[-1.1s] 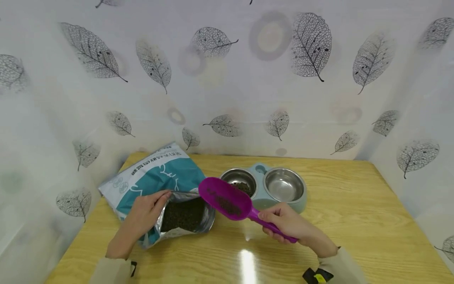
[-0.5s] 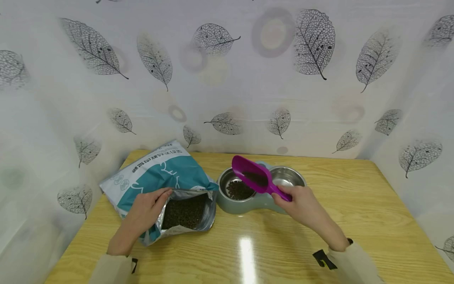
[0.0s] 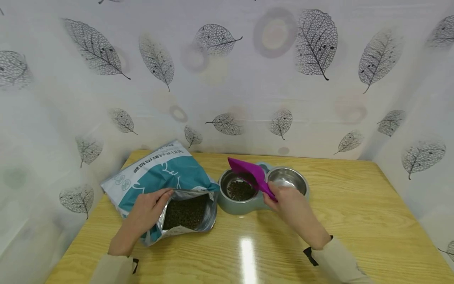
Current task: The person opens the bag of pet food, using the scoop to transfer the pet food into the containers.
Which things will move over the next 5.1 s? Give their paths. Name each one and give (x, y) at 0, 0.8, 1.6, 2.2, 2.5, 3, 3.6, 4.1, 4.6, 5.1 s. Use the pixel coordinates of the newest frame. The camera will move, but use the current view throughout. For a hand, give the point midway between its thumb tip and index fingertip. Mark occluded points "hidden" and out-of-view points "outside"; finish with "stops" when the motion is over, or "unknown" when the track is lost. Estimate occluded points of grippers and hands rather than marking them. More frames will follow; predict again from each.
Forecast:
purple plastic scoop: (255, 173) (253, 175) (235, 216) (218, 213) (211, 217) (214, 222) (218, 227) (231, 213) (261, 188) (264, 182)
right hand: (269, 196) (268, 197) (257, 233) (231, 234) (222, 237) (227, 240) (237, 244) (257, 234) (280, 210) (280, 205)

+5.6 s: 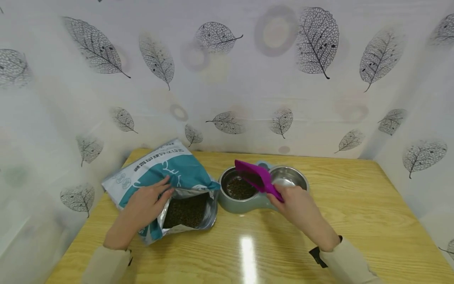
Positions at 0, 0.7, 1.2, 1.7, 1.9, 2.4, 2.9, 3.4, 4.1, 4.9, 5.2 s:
purple plastic scoop: (259, 176) (254, 178) (234, 215) (222, 218) (216, 217) (211, 216) (220, 223) (225, 215) (241, 193) (256, 177) (255, 174)
right hand: (273, 200) (268, 202) (258, 230) (242, 233) (234, 227) (233, 229) (244, 239) (250, 232) (264, 214) (272, 200) (268, 196)

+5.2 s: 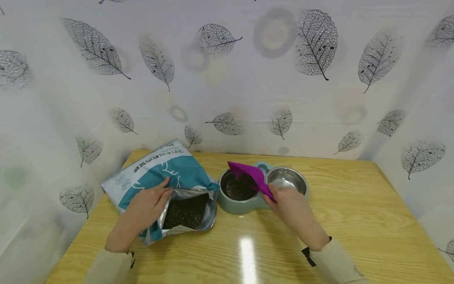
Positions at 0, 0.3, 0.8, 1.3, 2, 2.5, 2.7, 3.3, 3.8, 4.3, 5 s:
purple plastic scoop: (254, 175) (253, 172) (245, 191) (228, 215) (211, 214) (206, 217) (209, 219) (221, 217) (240, 201) (256, 182) (256, 180)
right hand: (267, 197) (267, 192) (267, 211) (250, 234) (227, 234) (228, 231) (233, 233) (247, 230) (269, 223) (276, 205) (275, 198)

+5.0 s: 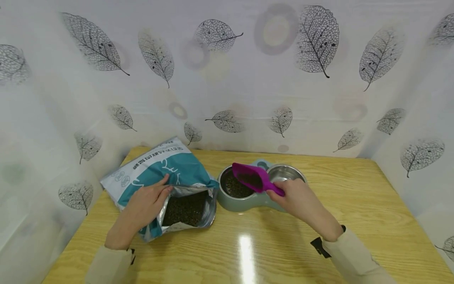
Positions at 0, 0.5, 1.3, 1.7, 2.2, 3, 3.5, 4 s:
purple plastic scoop: (256, 177) (251, 179) (245, 200) (235, 215) (220, 215) (207, 217) (214, 219) (216, 219)
right hand: (275, 195) (268, 196) (273, 213) (265, 226) (244, 218) (229, 223) (241, 231) (242, 234)

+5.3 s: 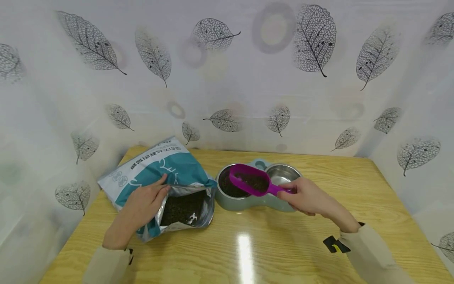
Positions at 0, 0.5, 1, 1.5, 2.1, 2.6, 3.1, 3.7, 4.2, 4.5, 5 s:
purple plastic scoop: (256, 181) (255, 175) (256, 173) (257, 171) (239, 208) (222, 218) (209, 216) (202, 215) (207, 216) (213, 216) (231, 209)
right hand: (279, 200) (275, 188) (275, 189) (277, 191) (265, 219) (244, 227) (233, 224) (228, 224) (237, 229) (242, 228) (258, 219)

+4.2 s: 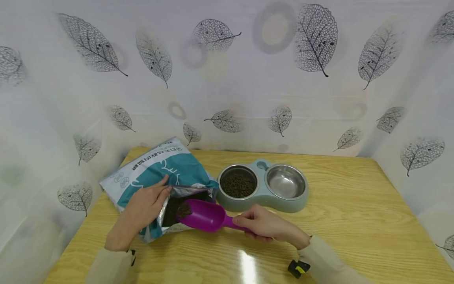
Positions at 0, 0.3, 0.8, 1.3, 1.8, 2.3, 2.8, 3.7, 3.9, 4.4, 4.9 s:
purple plastic scoop: (209, 217) (214, 217) (233, 210) (291, 191) (307, 182) (305, 182) (304, 178) (245, 212) (230, 214) (215, 214) (208, 215)
right hand: (238, 230) (243, 229) (260, 220) (317, 205) (330, 194) (325, 201) (323, 198) (265, 228) (247, 231) (227, 230) (221, 231)

